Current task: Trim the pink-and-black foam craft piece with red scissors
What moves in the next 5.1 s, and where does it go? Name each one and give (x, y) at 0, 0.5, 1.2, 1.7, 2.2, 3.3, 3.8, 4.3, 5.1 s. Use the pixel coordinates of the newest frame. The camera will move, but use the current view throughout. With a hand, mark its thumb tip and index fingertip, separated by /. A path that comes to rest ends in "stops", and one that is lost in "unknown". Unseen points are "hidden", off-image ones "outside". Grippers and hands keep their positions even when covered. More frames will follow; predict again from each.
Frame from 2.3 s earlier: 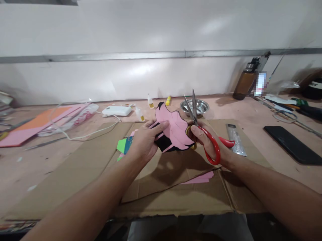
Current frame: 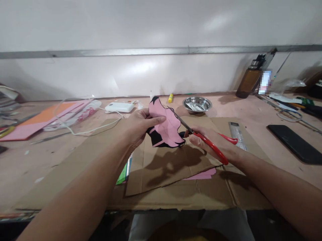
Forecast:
pink-and-black foam craft piece: (166, 125) (156, 115) (135, 102) (141, 135) (125, 141) hidden hidden (161, 142) (170, 127)
red-and-yellow-handled scissors: (196, 134) (200, 126) (183, 163) (183, 160) (183, 160) (187, 158) (191, 145) (195, 128) (197, 121)
black foam scrap: hidden (181, 138) (181, 138) (179, 138) (220, 214) hidden hidden hidden hidden
left hand: (168, 119)/(161, 116) (154, 108)/(148, 109) (132, 97)/(127, 99) (130, 121)/(133, 127) (77, 121)/(121, 128) unknown
right hand: (186, 143)/(190, 141) (191, 130)/(191, 124) (191, 166)/(179, 155) (182, 137)/(180, 139) (226, 223)/(223, 217) (195, 163)/(188, 160) unknown

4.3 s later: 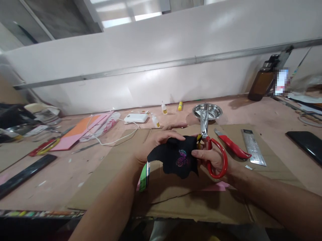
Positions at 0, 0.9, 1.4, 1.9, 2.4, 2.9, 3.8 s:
pink-and-black foam craft piece: (176, 156) (183, 139) (191, 147) (180, 141) (175, 143) stops
red-and-yellow-handled scissors: (207, 141) (208, 133) (207, 135) (207, 137) (203, 145) (203, 145) (202, 147)
left hand: (178, 157)/(185, 144) (183, 137)/(181, 135) (194, 144)/(190, 145) (184, 137)/(182, 136) (178, 137)/(179, 135) stops
right hand: (191, 151)/(195, 153) (200, 137)/(197, 136) unknown

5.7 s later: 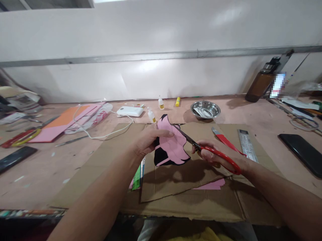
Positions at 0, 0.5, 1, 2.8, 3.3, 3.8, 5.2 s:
pink-and-black foam craft piece: (171, 142) (172, 143) (173, 143) (175, 143) stops
left hand: (175, 137)/(172, 134) (175, 138)/(175, 133) (177, 138)/(175, 133) (178, 138)/(178, 133) (179, 137)/(180, 133) stops
right hand: (198, 154)/(192, 153) (198, 154)/(192, 153) (197, 152)/(187, 147) (196, 155)/(186, 150) unknown

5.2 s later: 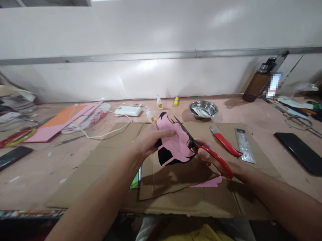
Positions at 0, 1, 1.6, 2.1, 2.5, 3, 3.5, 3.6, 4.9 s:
left hand: (178, 134)/(178, 130) (177, 133)/(178, 130) (180, 130)/(180, 129) stops
right hand: (193, 152)/(189, 151) (194, 151)/(192, 156) (193, 151)/(194, 156) unknown

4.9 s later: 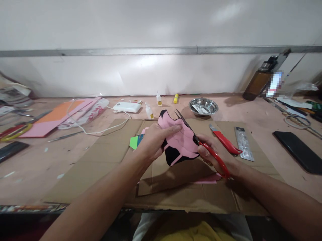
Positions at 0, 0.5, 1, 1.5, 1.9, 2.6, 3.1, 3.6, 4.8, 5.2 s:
pink-and-black foam craft piece: (179, 139) (180, 140) (183, 142) (183, 142) (182, 142) (182, 149) (192, 135) (187, 137) (177, 128) (173, 125)
red-and-yellow-handled scissors: (199, 141) (199, 141) (199, 141) (200, 141) (200, 141) (202, 134) (216, 126) hidden (203, 134) (204, 131)
left hand: (183, 126)/(183, 125) (185, 128)/(182, 127) (189, 130)/(187, 130) (189, 130)/(186, 128) (188, 131)/(186, 129) (191, 140)/(181, 145) (185, 129)/(185, 125) (188, 130)/(184, 130) (179, 123)/(176, 118) (174, 121)/(173, 117)
right hand: (195, 147)/(196, 153) (195, 147)/(194, 151) (194, 146)/(192, 146) (194, 147)/(195, 150) (193, 148)/(196, 150) (191, 144)/(192, 137) (200, 133)/(197, 129) unknown

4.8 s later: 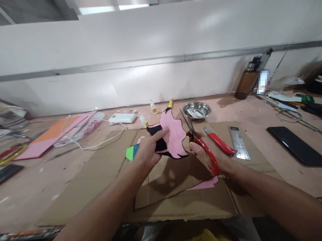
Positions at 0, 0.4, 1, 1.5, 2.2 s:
pink-and-black foam craft piece: (170, 135) (165, 132) (175, 138) (179, 144) (184, 154)
red-and-yellow-handled scissors: (195, 138) (197, 135) (199, 131) (199, 131) (197, 139)
left hand: (171, 130)/(168, 125) (166, 127)/(165, 124) (174, 134)/(172, 131) unknown
right hand: (187, 145)/(186, 142) (190, 140)/(189, 136) (197, 139)/(192, 130) (192, 134)/(189, 137) (188, 150)/(183, 137)

